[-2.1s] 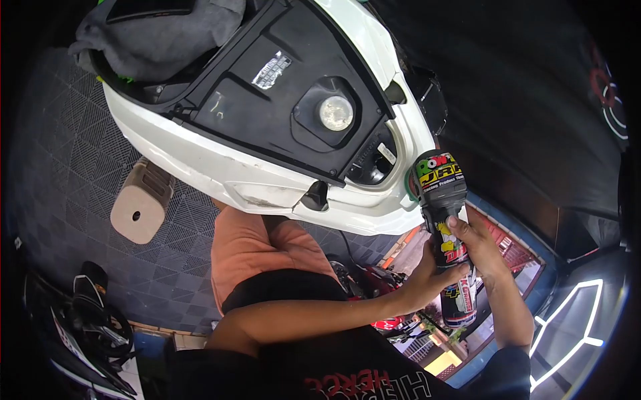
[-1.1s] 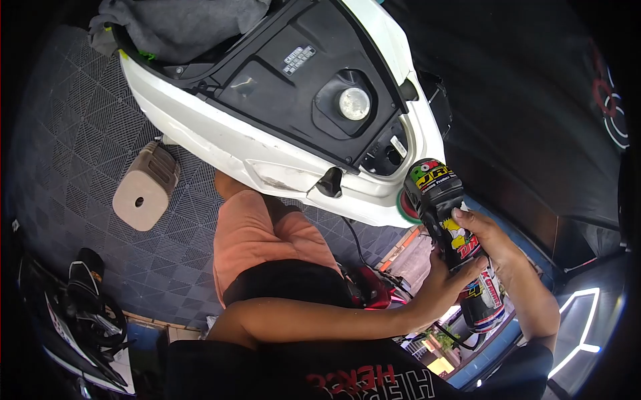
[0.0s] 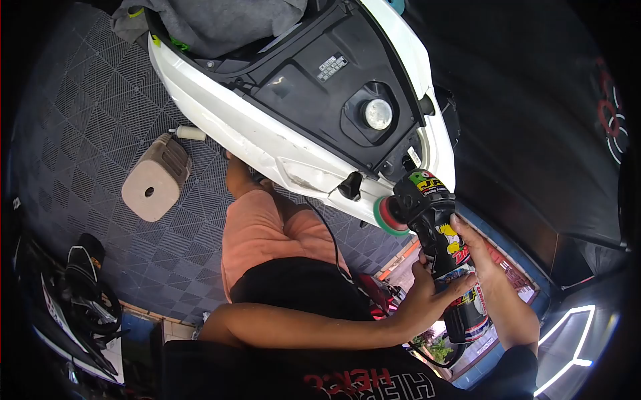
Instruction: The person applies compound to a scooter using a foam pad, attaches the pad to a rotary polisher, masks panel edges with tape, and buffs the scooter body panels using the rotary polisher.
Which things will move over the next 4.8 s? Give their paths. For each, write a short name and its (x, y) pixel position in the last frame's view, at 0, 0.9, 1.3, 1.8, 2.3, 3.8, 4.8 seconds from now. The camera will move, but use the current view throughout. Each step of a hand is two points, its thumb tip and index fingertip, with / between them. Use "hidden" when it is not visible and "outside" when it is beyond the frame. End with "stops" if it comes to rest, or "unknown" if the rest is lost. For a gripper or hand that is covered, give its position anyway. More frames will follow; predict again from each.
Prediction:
sticker-covered rotary polisher with green pad: (439, 238) (423, 240) (420, 244) (424, 249) (471, 286) (380, 275) (433, 263)
left hand: (468, 275)/(445, 252) (454, 285)/(426, 254) (440, 299)/(414, 263) (444, 311)/(416, 265) (444, 350)/(438, 311) (368, 318)/(367, 289) (414, 300)/(409, 276)
right hand: (455, 214)/(430, 232) (441, 219)/(412, 240) (440, 237)/(406, 251) (446, 243)/(410, 254) (488, 312)/(459, 288) (382, 291)/(384, 270) (454, 281)/(437, 260)

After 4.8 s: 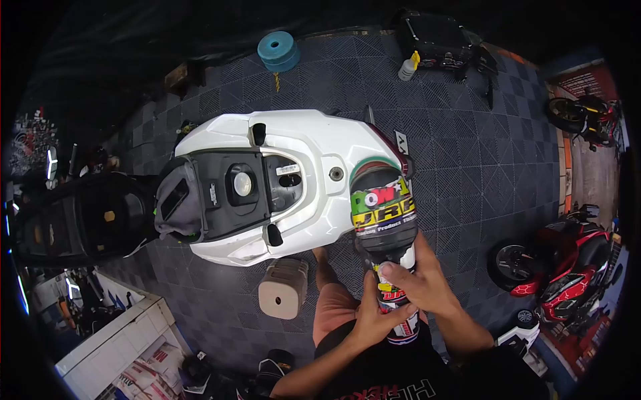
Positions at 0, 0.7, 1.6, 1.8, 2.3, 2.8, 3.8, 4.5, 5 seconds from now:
sticker-covered rotary polisher with green pad: (388, 245) (365, 269) (350, 259) (354, 248) (367, 248) (361, 267) (347, 272) (301, 287) (303, 290)
left hand: (412, 306)/(391, 275) (413, 323)/(389, 299) (399, 316)/(375, 291) (399, 313)/(374, 283) (397, 311)/(371, 277) (402, 323)/(388, 311) (363, 326)/(341, 297) (301, 330)/(294, 302) (307, 328)/(305, 307)
right hand: (385, 268)/(389, 238) (375, 295)/(384, 250) (359, 281)/(374, 224) (363, 274)/(378, 220) (384, 273)/(384, 232) (394, 293)/(378, 249) (349, 303)/(357, 263) (284, 312)/(306, 288) (295, 317)/(310, 285)

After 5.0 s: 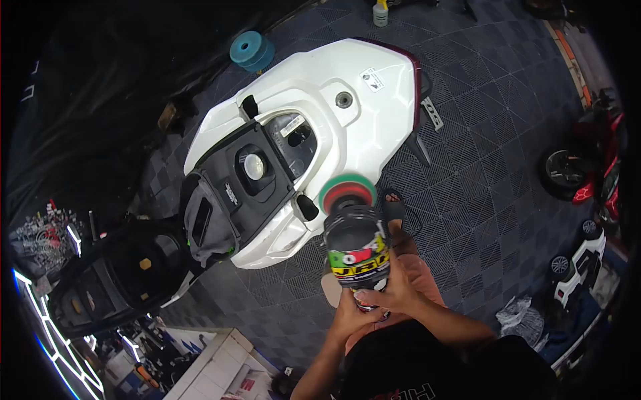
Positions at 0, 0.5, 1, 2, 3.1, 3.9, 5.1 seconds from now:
sticker-covered rotary polisher with green pad: (360, 260) (372, 256) (332, 299) (347, 275) (295, 281) (297, 284) (327, 285)
left hand: (380, 306)/(370, 282) (387, 302)/(372, 275) (365, 341)/(336, 319) (374, 335)/(359, 284) (300, 328)/(311, 279) unknown
right hand: (359, 296)/(366, 250) (364, 294)/(369, 249) (333, 330)/(325, 299) (335, 308)/(345, 273) (280, 298)/(304, 267) (288, 302)/(306, 270) (318, 305)/(325, 276)

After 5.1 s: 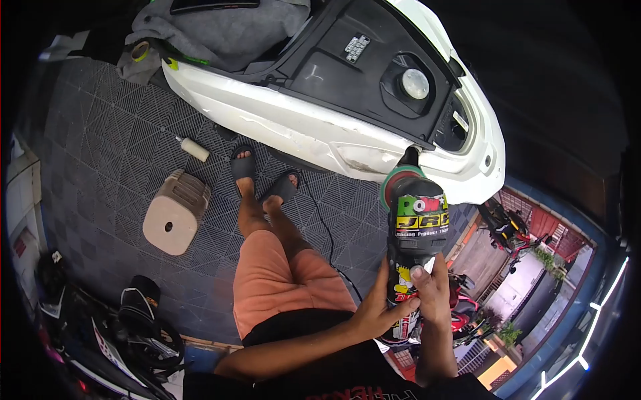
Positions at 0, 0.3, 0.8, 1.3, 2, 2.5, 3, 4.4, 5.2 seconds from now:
sticker-covered rotary polisher with green pad: (417, 250) (433, 270) (417, 289) (438, 302) (426, 273) (432, 255) (441, 249) (384, 292) (314, 285)
left hand: (417, 302)/(397, 253) (422, 318)/(411, 269) outside (253, 377)/(245, 370) (356, 308)/(350, 276) (420, 307)/(413, 264) (424, 299)/(416, 264) (362, 327)/(363, 281) (281, 321)/(304, 282)
right hand: (414, 267)/(417, 240) (431, 289)/(432, 266) (412, 323)/(417, 284) (433, 329)/(437, 288) (425, 290)/(423, 261) (439, 269)/(436, 248) (455, 266)/(447, 245) (377, 338)/(384, 286) (285, 347)/(295, 299)

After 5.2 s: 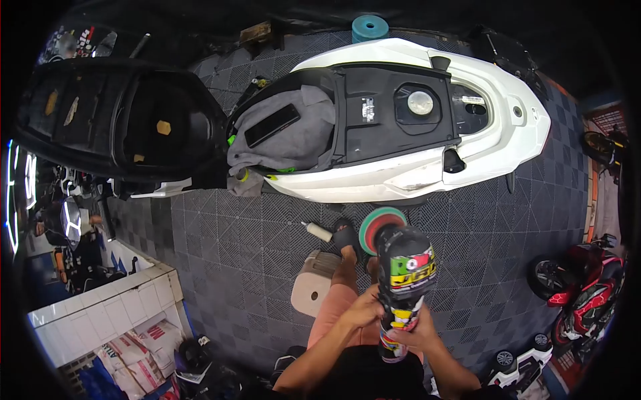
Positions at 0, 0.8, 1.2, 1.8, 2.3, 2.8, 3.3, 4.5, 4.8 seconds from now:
sticker-covered rotary polisher with green pad: (405, 282) (328, 246) (361, 242) (336, 245) (348, 248) (334, 241) (367, 251) stops
left hand: (378, 310)/(402, 285) (310, 259)/(341, 245) (350, 267)/(350, 241) (346, 273)/(362, 245) (348, 273)/(371, 246) (334, 265)/(359, 237) (348, 282)/(363, 253) (369, 286)/(371, 256) (367, 284)/(368, 253)
right hand: (387, 335)/(395, 297) (312, 286)/(333, 261) (345, 283)/(374, 258) (341, 283)/(361, 248) (357, 286)/(377, 250) (340, 278)/(358, 244) (346, 282)/(371, 252) (351, 278)/(375, 251) (346, 279)/(368, 251)

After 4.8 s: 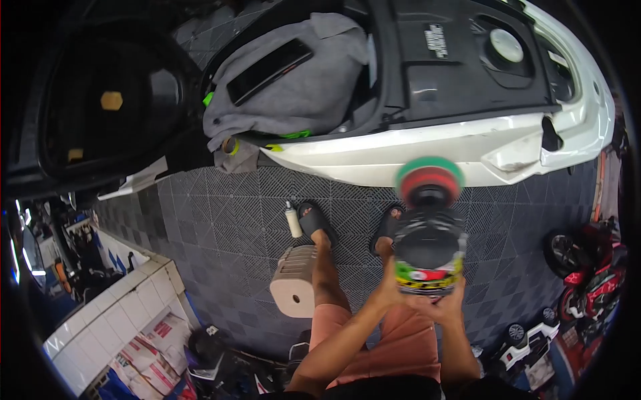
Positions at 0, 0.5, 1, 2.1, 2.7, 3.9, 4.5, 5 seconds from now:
sticker-covered rotary polisher with green pad: (429, 250) (321, 241) (357, 248) (413, 258) (430, 262) (313, 230) (322, 214) (326, 246)
left hand: (429, 301)/(425, 254) (333, 290)/(350, 244) (348, 291)/(363, 249) (403, 310)/(420, 267) (439, 311)/(450, 259) (318, 268)/(341, 233) (325, 250)/(341, 219) (321, 276)/(345, 244)
right hand: (405, 302)/(432, 257) (320, 281)/(348, 239) (340, 291)/(370, 252) (422, 309)/(452, 259) (430, 308)/(449, 250) (311, 270)/(339, 235) (317, 253)/(341, 222) (325, 275)/(352, 247)

